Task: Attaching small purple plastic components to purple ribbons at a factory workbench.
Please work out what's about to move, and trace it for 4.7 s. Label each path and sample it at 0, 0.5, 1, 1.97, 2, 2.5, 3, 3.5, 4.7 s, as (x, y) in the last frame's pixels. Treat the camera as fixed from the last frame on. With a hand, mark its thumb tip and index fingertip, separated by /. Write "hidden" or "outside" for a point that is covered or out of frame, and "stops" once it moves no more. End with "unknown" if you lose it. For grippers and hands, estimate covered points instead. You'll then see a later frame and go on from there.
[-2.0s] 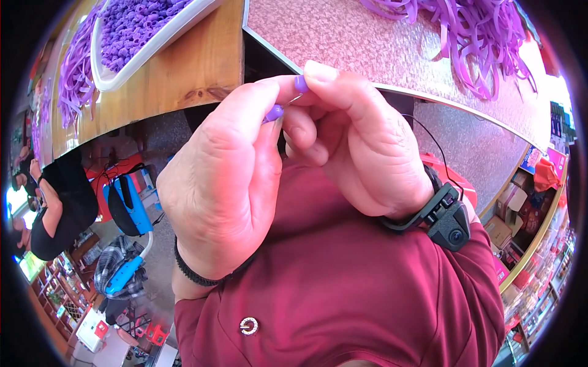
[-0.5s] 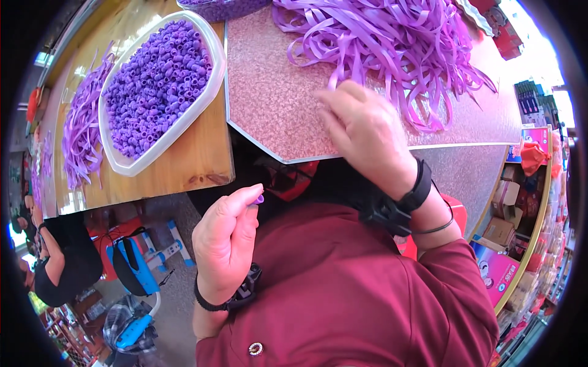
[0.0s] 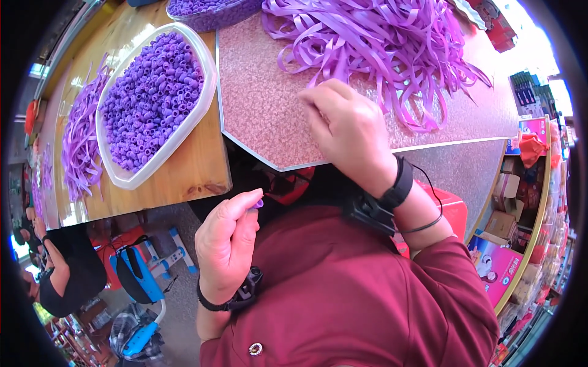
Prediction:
thin metal hook needle: hidden hidden hidden (220, 192) (221, 192) (239, 189) (257, 184) (269, 187) (299, 195)
purple plastic barrel bead: (257, 205) (271, 159) (291, 146) hidden hidden hidden hidden hidden hidden
small purple plastic cap bead: (260, 203) (274, 152) (294, 140) (230, 204) (230, 200) (245, 200) (258, 197) (266, 198) (288, 203)
purple satin ribbon: hidden (305, 119) (305, 104) (262, 146) (268, 142) (285, 136) (278, 145) (267, 150) (275, 154)
purple satin ribbon: hidden (325, 108) (324, 110) (302, 123) stops
left hand: (251, 214)/(254, 192) (262, 162)/(274, 141) (281, 150)/(295, 135) (236, 211)/(255, 184) (233, 212)/(250, 183) (242, 209)/(252, 181) (252, 208)/(255, 180) (263, 208)/(262, 186) (291, 211)/(294, 171)
right hand: (311, 113)/(310, 103) (303, 185)/(289, 178) (314, 193)/(297, 190) (348, 78)/(338, 100) (360, 73)/(347, 96) (282, 208)/(260, 178) (287, 205)/(275, 187) (310, 166)/(298, 166) (314, 193)/(311, 178)

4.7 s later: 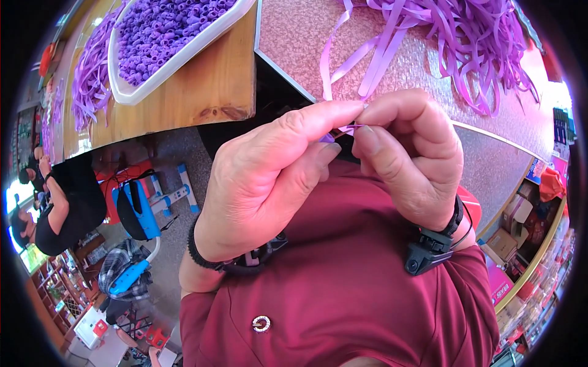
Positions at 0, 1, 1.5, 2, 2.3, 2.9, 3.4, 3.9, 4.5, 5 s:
thin metal hook needle: (344, 132) hidden hidden (332, 134) (323, 151) (304, 185) (208, 188) (194, 195) (178, 207) (132, 224)
purple satin ribbon: (325, 73) (328, 80) (329, 83) (326, 85) (324, 89) (336, 80) (299, 137) (273, 147) (346, 61) (335, 53)
left hand: (329, 150)/(343, 101) (322, 147)/(334, 115) (322, 148)/(331, 118) (310, 152)/(295, 137) (300, 158)/(276, 167) (311, 188)/(284, 190) (208, 197)/(192, 204) (195, 202)/(178, 209) (182, 216)/(170, 215) (225, 198)/(222, 211)
right hand: (363, 134)/(365, 113) (348, 143)/(356, 124) (351, 140)/(346, 130) (353, 145)/(346, 137) (352, 158)/(347, 143) (321, 193)/(320, 177) (407, 102)/(398, 93) (418, 72)/(403, 61) (391, 46)/(385, 41) (277, 172)/(268, 145)

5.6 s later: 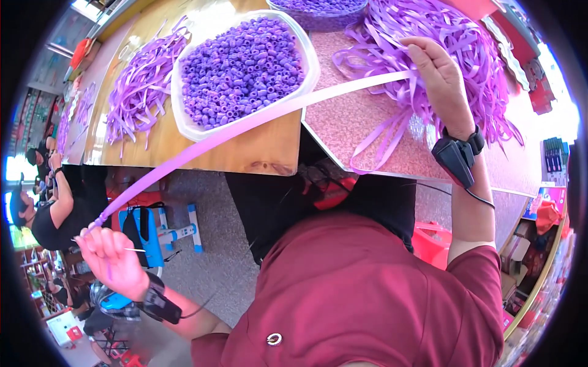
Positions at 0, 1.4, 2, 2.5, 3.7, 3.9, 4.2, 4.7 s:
thin metal hook needle: (131, 250) (106, 67) (221, 73) hidden hidden (354, 226) (361, 225) (371, 201)
purple plastic barrel bead: hidden hidden hidden hidden (367, 184) (371, 198) (380, 209) (394, 195)
left hand: (78, 237)/(93, 251) (101, 71)/(91, 76) (223, 81)/(218, 78) (220, 87)/(218, 85) (364, 193)/(364, 162) (369, 205)/(376, 180) (367, 227)/(365, 197) (354, 203)/(360, 201)
right hand: (413, 51)/(402, 42) (409, 80)/(405, 76) (402, 78)/(399, 73) (400, 79)/(399, 76) (383, 175)/(348, 179) (386, 190)/(356, 194) (390, 196)/(371, 204) (403, 187)/(385, 188)

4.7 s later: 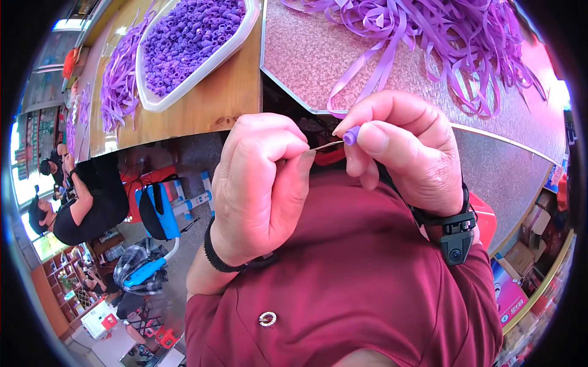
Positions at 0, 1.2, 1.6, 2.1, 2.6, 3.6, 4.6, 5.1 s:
thin metal hook needle: (324, 146) (272, 136) (248, 150) (245, 143) (236, 141) (291, 126) (307, 135) (285, 143)
purple plastic barrel bead: (352, 136) (265, 145) (242, 158) (239, 151) (227, 147) (279, 137) (292, 150) (270, 155)
small purple plastic cap bead: hidden hidden hidden hidden outside (302, 113) (298, 146) (278, 151)
left hand: (305, 150)/(303, 146) (261, 151)/(262, 136) (240, 164)/(238, 151) (237, 157)/(235, 143) (226, 151)/(222, 134) (265, 141)/(267, 126) (286, 156)/(295, 134) (270, 161)/(276, 141)
right hand: (364, 123)/(341, 127) outside outside outside outside (317, 109)/(309, 103) (322, 145)/(318, 122) (351, 119)/(339, 106)

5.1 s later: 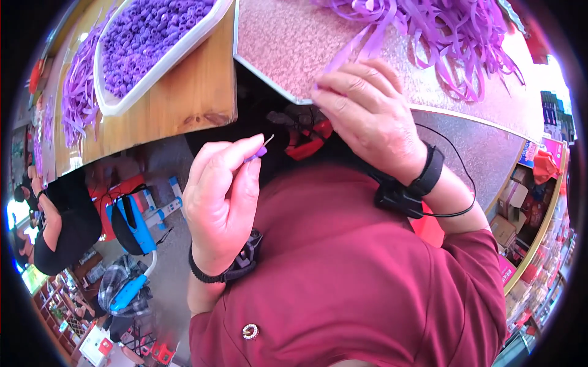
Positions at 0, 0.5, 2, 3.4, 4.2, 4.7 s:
thin metal hook needle: (268, 140) (284, 127) (269, 132) (227, 150) (252, 155) (263, 165)
purple plastic barrel bead: (252, 156) (276, 150) hidden hidden (229, 176) (241, 182)
small purple plastic cap bead: (261, 150) (281, 143) (264, 153) (224, 169) (242, 171) (251, 176)
purple satin ribbon: (342, 55) (342, 76) (322, 114) (262, 163) (300, 156) (316, 135)
left hand: (251, 162)/(258, 139) (260, 155)/(281, 123) (249, 157)/(257, 131) (213, 186)/(215, 153) (234, 185)/(233, 157) (249, 188)/(250, 152)
right hand: (336, 109)/(325, 95) (317, 153)/(297, 142) (357, 62)/(341, 37) (299, 141)/(295, 138) (270, 179)/(266, 168) (280, 152)/(280, 145)

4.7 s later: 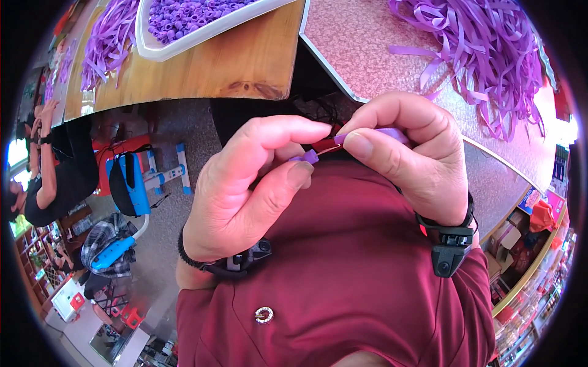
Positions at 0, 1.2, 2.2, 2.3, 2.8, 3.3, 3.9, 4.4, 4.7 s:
thin metal hook needle: (327, 150) hidden hidden hidden (308, 189) (137, 158) (212, 167) (266, 173) (271, 172)
purple plastic barrel bead: (299, 161) hidden (306, 170) (306, 175) hidden hidden hidden hidden hidden
small purple plastic cap bead: (311, 157) (307, 156) (322, 166) (322, 174) hidden hidden hidden hidden hidden
purple satin ribbon: (388, 135) (389, 161) (370, 169) (372, 175) (358, 185) (289, 101) (289, 174) (326, 169) (339, 161)
left hand: (306, 169)/(315, 133) (299, 166)/(319, 138) (293, 177)/(276, 177) (293, 183)/(276, 185) (294, 196)/(276, 197) (137, 169)/(132, 176) (206, 174)/(193, 179) (259, 182)/(241, 182) (264, 182)/(245, 179)
right hand: (350, 142)/(348, 134) (343, 155)/(342, 141) (347, 172)/(341, 150) (343, 183)/(336, 143) (324, 199)/(316, 175) (502, 93)/(479, 72) (343, 176)/(324, 120) (288, 189)/(264, 163) (300, 180)/(290, 180)

